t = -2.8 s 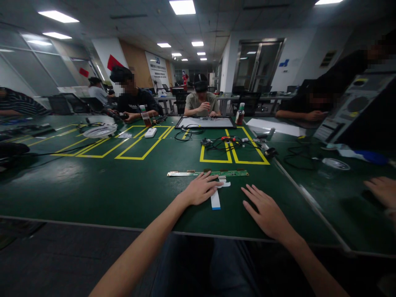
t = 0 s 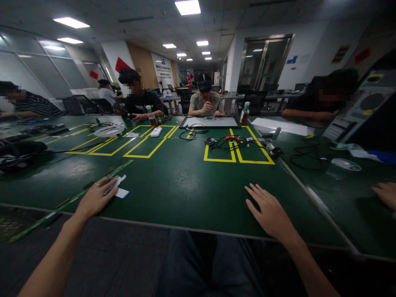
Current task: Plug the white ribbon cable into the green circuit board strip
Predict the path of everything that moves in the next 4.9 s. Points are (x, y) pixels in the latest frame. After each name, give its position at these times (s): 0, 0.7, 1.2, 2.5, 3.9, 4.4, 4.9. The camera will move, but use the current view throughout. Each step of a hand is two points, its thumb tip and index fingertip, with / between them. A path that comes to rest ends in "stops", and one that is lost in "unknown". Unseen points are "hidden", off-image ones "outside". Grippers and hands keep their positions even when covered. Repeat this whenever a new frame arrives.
green circuit board strip: (84, 192) (84, 192) (84, 192) (101, 184) (213, 171) stops
white ribbon cable: (118, 188) (197, 191) (218, 195) stops
left hand: (117, 187)/(118, 180) (198, 191)/(208, 183) (219, 197)/(228, 184) (123, 183)/(115, 179) (219, 180)/(219, 174) (220, 184)/(221, 175) (221, 185)/(222, 176)
right hand: (248, 201)/(245, 187) (248, 201)/(245, 187) (248, 202)/(245, 187) (248, 201)/(246, 187) (248, 201)/(245, 188) (226, 196)/(223, 182) (226, 195)/(225, 182)

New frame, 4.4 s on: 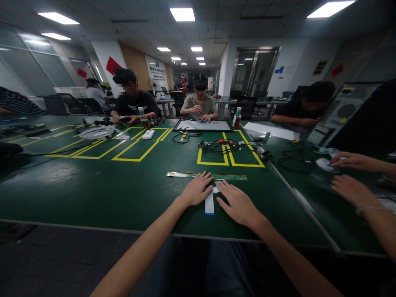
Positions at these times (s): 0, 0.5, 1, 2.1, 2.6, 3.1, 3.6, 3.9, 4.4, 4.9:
green circuit board strip: (207, 176) (207, 176) (207, 177) (208, 177) (207, 177) (207, 177) (207, 177) (207, 176) (188, 175) (123, 183)
white ribbon cable: (210, 198) (211, 198) (211, 198) (212, 199) (213, 198) (213, 198) (213, 200) (213, 198) (195, 193) (135, 193)
left hand: (213, 187)/(214, 178) (214, 189)/(214, 179) (214, 190)/(215, 180) (214, 190)/(215, 180) (214, 190)/(215, 180) (214, 191)/(216, 183) (214, 194)/(221, 189) (215, 194)/(221, 188) (196, 190)/(202, 184) (134, 190)/(141, 183)
right hand: (218, 199)/(215, 185) (218, 199)/(217, 185) (218, 198)/(217, 185) (218, 198)/(218, 183) (217, 196)/(218, 183) (219, 193)/(217, 183) (222, 192)/(217, 182) (236, 198)/(233, 190) (246, 206)/(241, 193) (246, 206)/(242, 193)

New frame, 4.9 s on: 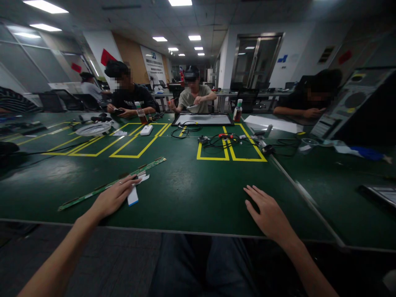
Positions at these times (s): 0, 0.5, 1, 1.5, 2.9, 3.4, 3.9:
green circuit board strip: (121, 181) (72, 190) (68, 191) (68, 191) (68, 191) (67, 192) (129, 174)
white ribbon cable: (134, 190) (90, 193) (90, 192) (113, 189) (208, 191) stops
left hand: (132, 187)/(140, 180) (86, 190)/(94, 183) (84, 189)/(87, 181) (116, 191)/(118, 183) (160, 179)/(157, 165) (99, 184)/(81, 186) (141, 179)/(138, 171)

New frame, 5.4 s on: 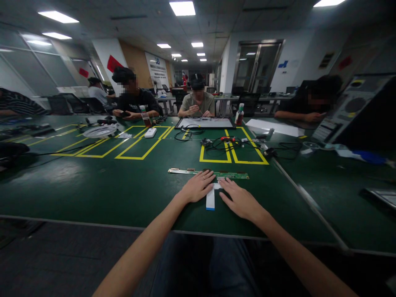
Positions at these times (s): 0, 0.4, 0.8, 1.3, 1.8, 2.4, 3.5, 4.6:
left hand: (214, 186)/(217, 176) (215, 187)/(218, 176) (214, 186)/(218, 176) (214, 186)/(218, 176) (214, 185)/(218, 176) (215, 187)/(218, 176) (215, 187)/(218, 177) (213, 189)/(222, 184)
right hand: (221, 194)/(218, 181) (221, 194)/(218, 181) (220, 192)/(217, 181) (220, 192)/(217, 181) (220, 191)/(217, 180) (220, 192)/(217, 181) (220, 190)/(218, 180) (235, 191)/(231, 182)

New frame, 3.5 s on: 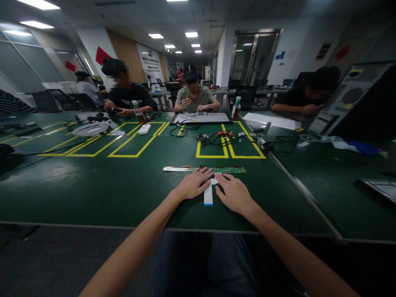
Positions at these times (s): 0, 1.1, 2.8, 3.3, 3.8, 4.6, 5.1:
green circuit board strip: (204, 170) (204, 169) (64, 192) (70, 191) stops
white ribbon cable: (209, 191) (211, 190) (89, 191) (97, 195) (143, 193) (212, 188) (209, 189)
left hand: (211, 183)/(215, 173) (210, 185)/(219, 180) (85, 189)/(92, 180) (93, 191)/(100, 185) (141, 192)/(148, 183) (213, 192)/(220, 178) (105, 183)/(94, 175)
right hand: (217, 186)/(215, 176) (232, 186)/(227, 177) (243, 192)/(238, 180) stops

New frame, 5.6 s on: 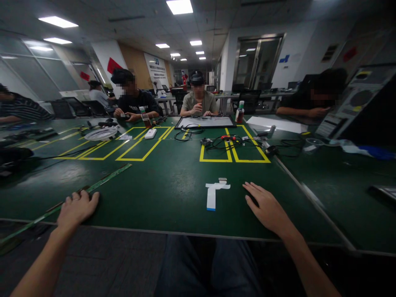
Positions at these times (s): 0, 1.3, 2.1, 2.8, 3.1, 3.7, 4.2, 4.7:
right hand: (247, 196)/(242, 185) (247, 196)/(242, 185) (222, 193)/(219, 182) stops

